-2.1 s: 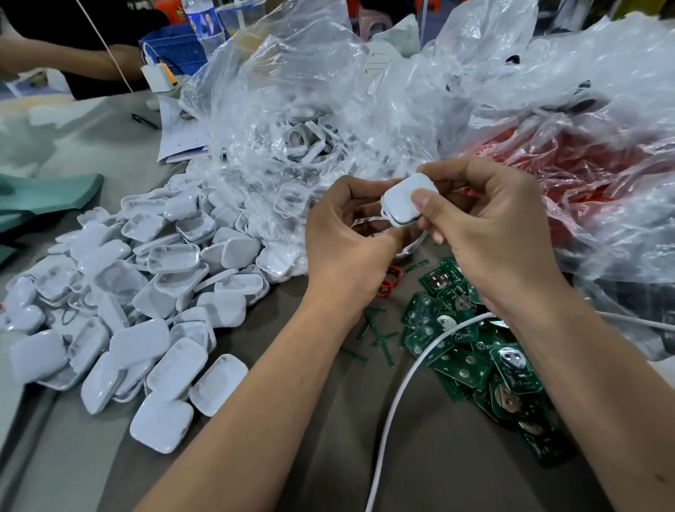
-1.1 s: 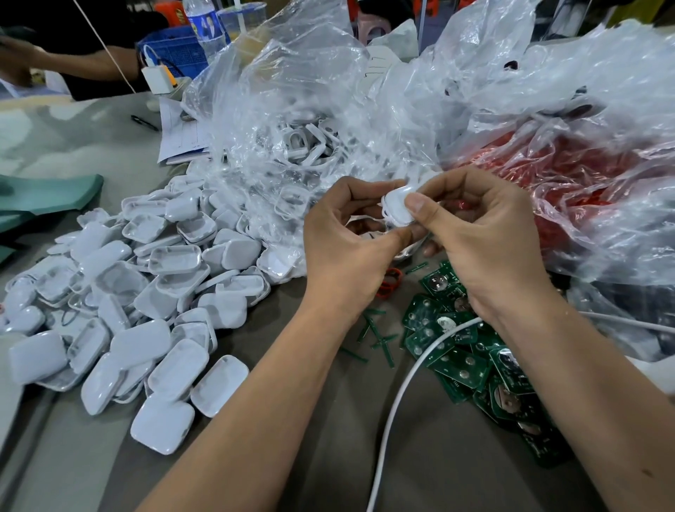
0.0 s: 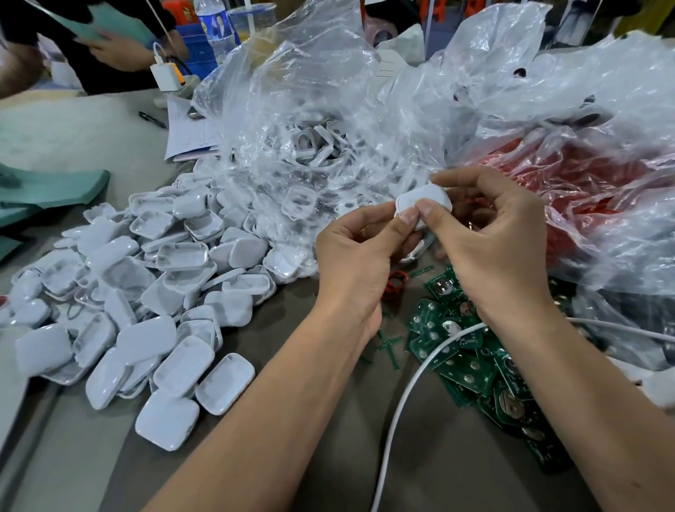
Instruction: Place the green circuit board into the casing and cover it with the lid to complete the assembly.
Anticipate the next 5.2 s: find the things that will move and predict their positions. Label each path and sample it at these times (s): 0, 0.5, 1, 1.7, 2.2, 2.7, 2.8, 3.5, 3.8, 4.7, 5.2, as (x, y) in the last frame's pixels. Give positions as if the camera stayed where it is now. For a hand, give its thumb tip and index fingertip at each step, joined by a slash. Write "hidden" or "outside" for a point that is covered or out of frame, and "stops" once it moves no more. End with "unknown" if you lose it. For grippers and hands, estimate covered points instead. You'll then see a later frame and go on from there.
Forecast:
white plastic lid: (423, 202) (430, 201) (426, 203) (414, 212) (415, 207) (401, 208) (404, 208) (394, 234) (394, 242) (464, 171) (461, 205)
white casing with loop: (418, 212) (422, 211) (420, 213) (407, 220) (404, 219) (393, 220) (395, 220) (390, 242) (389, 249) (401, 237) (400, 233)
left hand: (413, 216)/(405, 211) (420, 217)/(411, 215) (419, 219)/(409, 217) (400, 225)/(396, 223) (426, 228)/(411, 199) (407, 227)/(394, 205) (410, 229)/(396, 204) (392, 257)/(391, 230) (394, 266)/(394, 236) (403, 263)/(403, 226) (400, 258)/(396, 221)
right hand: (424, 199)/(435, 180) (429, 197)/(442, 180) (429, 191)/(438, 182) (423, 203)/(419, 187) (428, 197)/(436, 183) (412, 211)/(422, 194) (416, 208)/(429, 178) (405, 252)/(398, 223) (406, 258)/(399, 231) (485, 172)/(475, 181) (441, 204)/(446, 216)

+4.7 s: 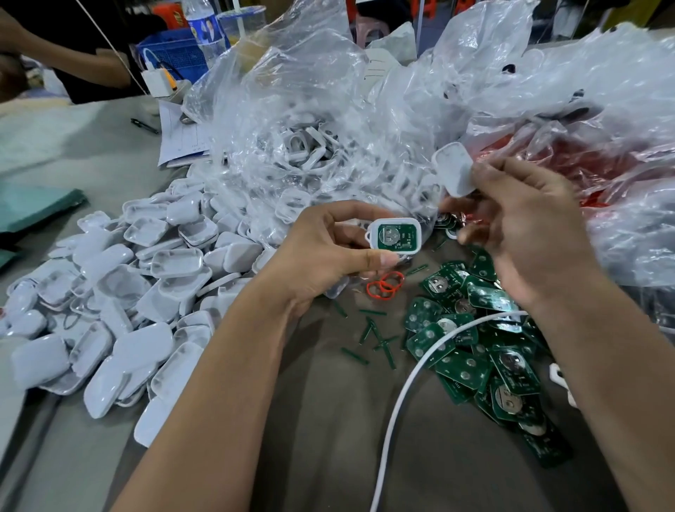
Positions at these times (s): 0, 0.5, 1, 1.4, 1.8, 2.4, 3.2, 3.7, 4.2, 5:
white plastic lid: (455, 169) (453, 203) (451, 238) hidden hidden hidden (452, 244) hidden hidden hidden
white casing with loop: (394, 236) (393, 233) (383, 237) (384, 237) (386, 239) (389, 246) (399, 232) (399, 224) (395, 225) (400, 211)
green circuit board: (397, 236) (397, 233) (396, 238) (397, 237) (398, 238) (399, 245) (404, 231) (403, 225) (399, 225) (398, 210)
left hand: (397, 263)/(397, 225) (395, 257)/(389, 221) (401, 266)/(393, 225) (402, 266)/(394, 225) (401, 267)/(393, 230) (403, 275)/(395, 241) (400, 263)/(397, 221) (398, 248)/(396, 213) (386, 231)/(391, 222) (379, 196)/(397, 187)
right hand: (476, 170)/(466, 179) (434, 203)/(439, 215) (394, 248)/(392, 227) (395, 249)/(395, 231) (396, 249)/(396, 234) (397, 256)/(399, 241) (433, 199)/(422, 207) (416, 223)/(419, 217) (425, 208)/(417, 213) (413, 214)/(417, 199)

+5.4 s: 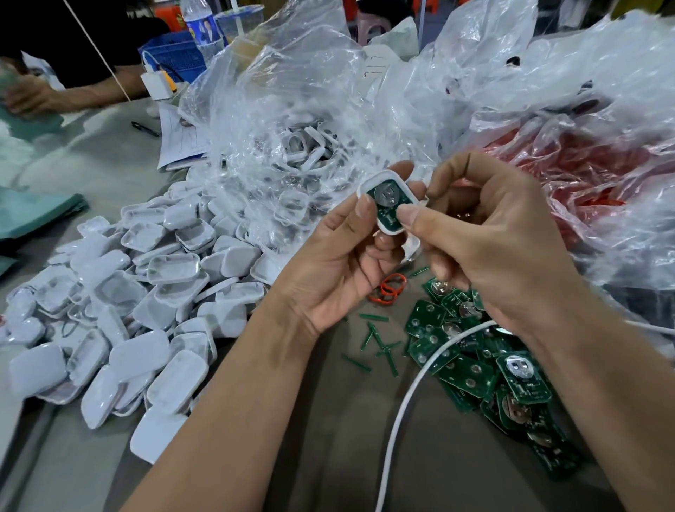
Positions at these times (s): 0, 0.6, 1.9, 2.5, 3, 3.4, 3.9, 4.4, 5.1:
white plastic lid: hidden hidden hidden (459, 238) (464, 242) (456, 237) (461, 210) (437, 196) (439, 195)
white casing with loop: (388, 202) (386, 218) (394, 220) (352, 187) (317, 171) (314, 169) (348, 185) (360, 195) (394, 207)
green circuit board: (390, 203) (389, 223) (394, 221) (354, 188) (320, 171) (317, 168) (355, 184) (363, 195) (396, 207)
left hand: (381, 205)/(415, 184) (378, 214)/(408, 207) (383, 219)/(416, 216) (339, 188)/(367, 164) (310, 177)/(330, 159) (297, 168)/(324, 155) (352, 192)/(352, 170) (372, 219)/(357, 182) (413, 230)/(380, 194)
right hand: (403, 208)/(432, 203) (393, 223)/(401, 199) (395, 217)/(402, 204) (418, 239)/(419, 247) (502, 176)/(489, 183) (437, 250)/(460, 218) (456, 218)/(474, 226) (434, 210)/(428, 186) (451, 182)/(434, 162)

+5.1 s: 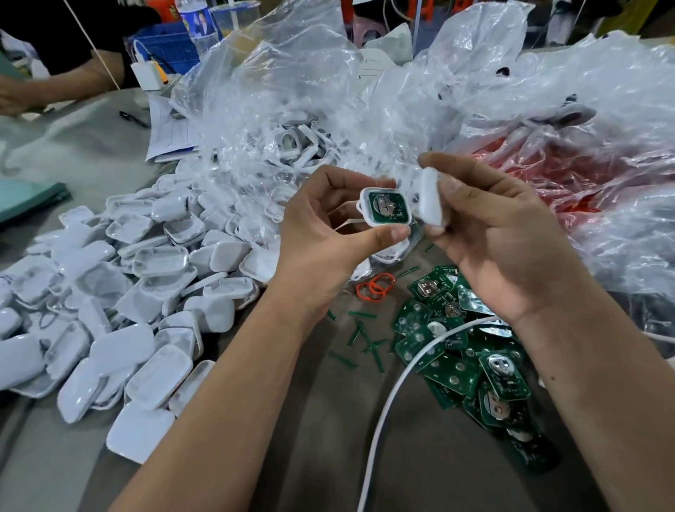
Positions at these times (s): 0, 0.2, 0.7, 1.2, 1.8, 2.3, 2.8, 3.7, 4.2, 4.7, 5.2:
white plastic lid: (429, 196) (449, 184) (404, 201) (399, 210) (400, 208) (417, 200) (411, 209) (407, 225) (404, 223) stops
white casing with loop: (385, 207) (388, 208) (384, 216) (387, 223) (387, 219) (407, 210) (406, 217) (401, 213) (399, 203) (392, 231) (395, 232)
left hand: (403, 231)/(372, 194) (405, 232)/(370, 198) (419, 226)/(373, 201) (417, 224)/(380, 199) (408, 222)/(382, 201) (407, 217)/(397, 205) (389, 207)/(387, 223) (391, 225)/(386, 228) (378, 210)/(381, 221) (375, 220)/(376, 222) (379, 214)/(382, 221)
right hand: (441, 184)/(426, 165) (455, 169)/(451, 150) (415, 195)/(412, 180) (409, 202)/(411, 190) (398, 209)/(409, 192) (409, 207)/(424, 179) (396, 217)/(410, 187) (406, 212)/(410, 200) (407, 202)/(425, 194) (407, 208)/(419, 202) (403, 214)/(409, 188)

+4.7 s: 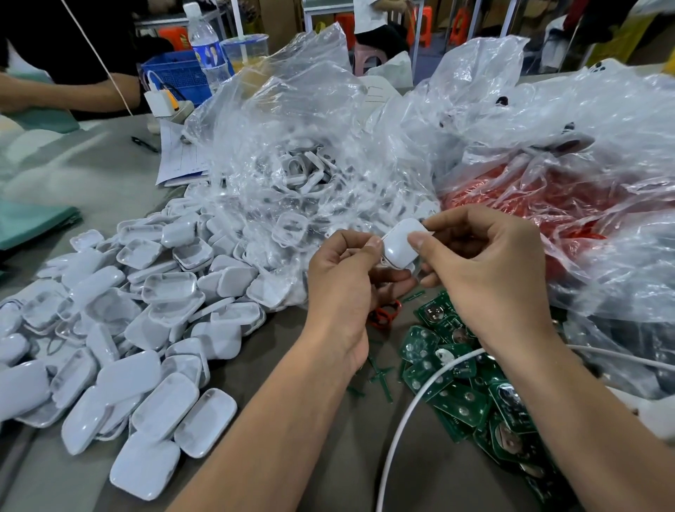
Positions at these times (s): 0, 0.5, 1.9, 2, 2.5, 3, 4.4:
white plastic lid: (405, 242) (407, 244) (407, 242) (407, 243) (404, 251) (404, 234) (428, 293)
white casing with loop: (397, 257) (400, 258) (403, 251) (403, 251) (398, 259) (397, 242) (395, 249)
left hand: (380, 245)/(381, 248) (384, 240)/(387, 247) (390, 245)/(394, 244) (389, 246)/(394, 245) (391, 257)/(391, 253) (395, 241)/(390, 235) (384, 232)/(406, 239)
right hand: (412, 235)/(424, 229) (408, 240)/(413, 215) (407, 236)/(406, 227) (407, 236)/(406, 227) (406, 252)/(408, 235) (409, 237)/(406, 223) (397, 249)/(402, 228)

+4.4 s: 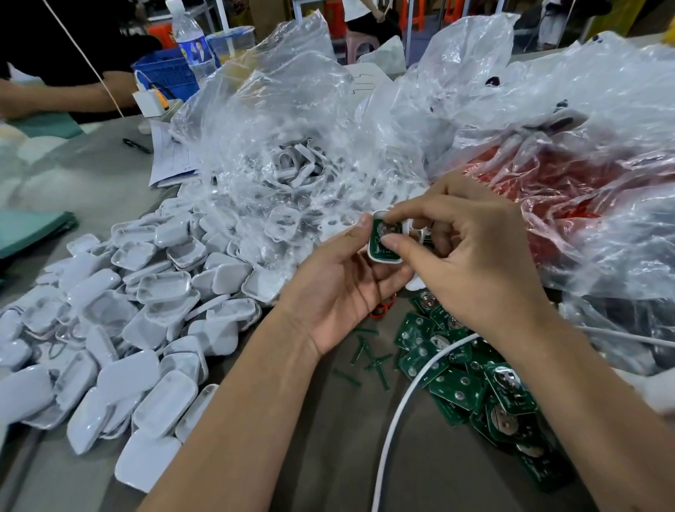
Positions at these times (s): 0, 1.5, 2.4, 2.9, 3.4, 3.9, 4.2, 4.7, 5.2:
white casing with loop: (386, 239) (389, 237) (393, 234) (393, 237) (398, 236) (396, 233) (391, 226) (393, 228) (394, 231)
green circuit board: (387, 240) (391, 237) (395, 238) (395, 238) (399, 234) (398, 235) (417, 207) (398, 230) (397, 233)
left hand: (374, 222)/(398, 228) (379, 222)/(399, 221) (383, 223)/(406, 219) (382, 222)/(407, 214) (387, 222)/(408, 211) (385, 218)/(409, 209) (375, 214)/(406, 211) (378, 213)/(405, 216) (389, 220)/(407, 215)
right hand: (388, 238)/(392, 217) (397, 237)/(402, 224) (402, 228)/(407, 221) (396, 238)/(401, 222) (399, 232)/(405, 218) (397, 235)/(403, 220) (418, 200)/(423, 188) (398, 229)/(403, 216) (397, 230)/(402, 216)

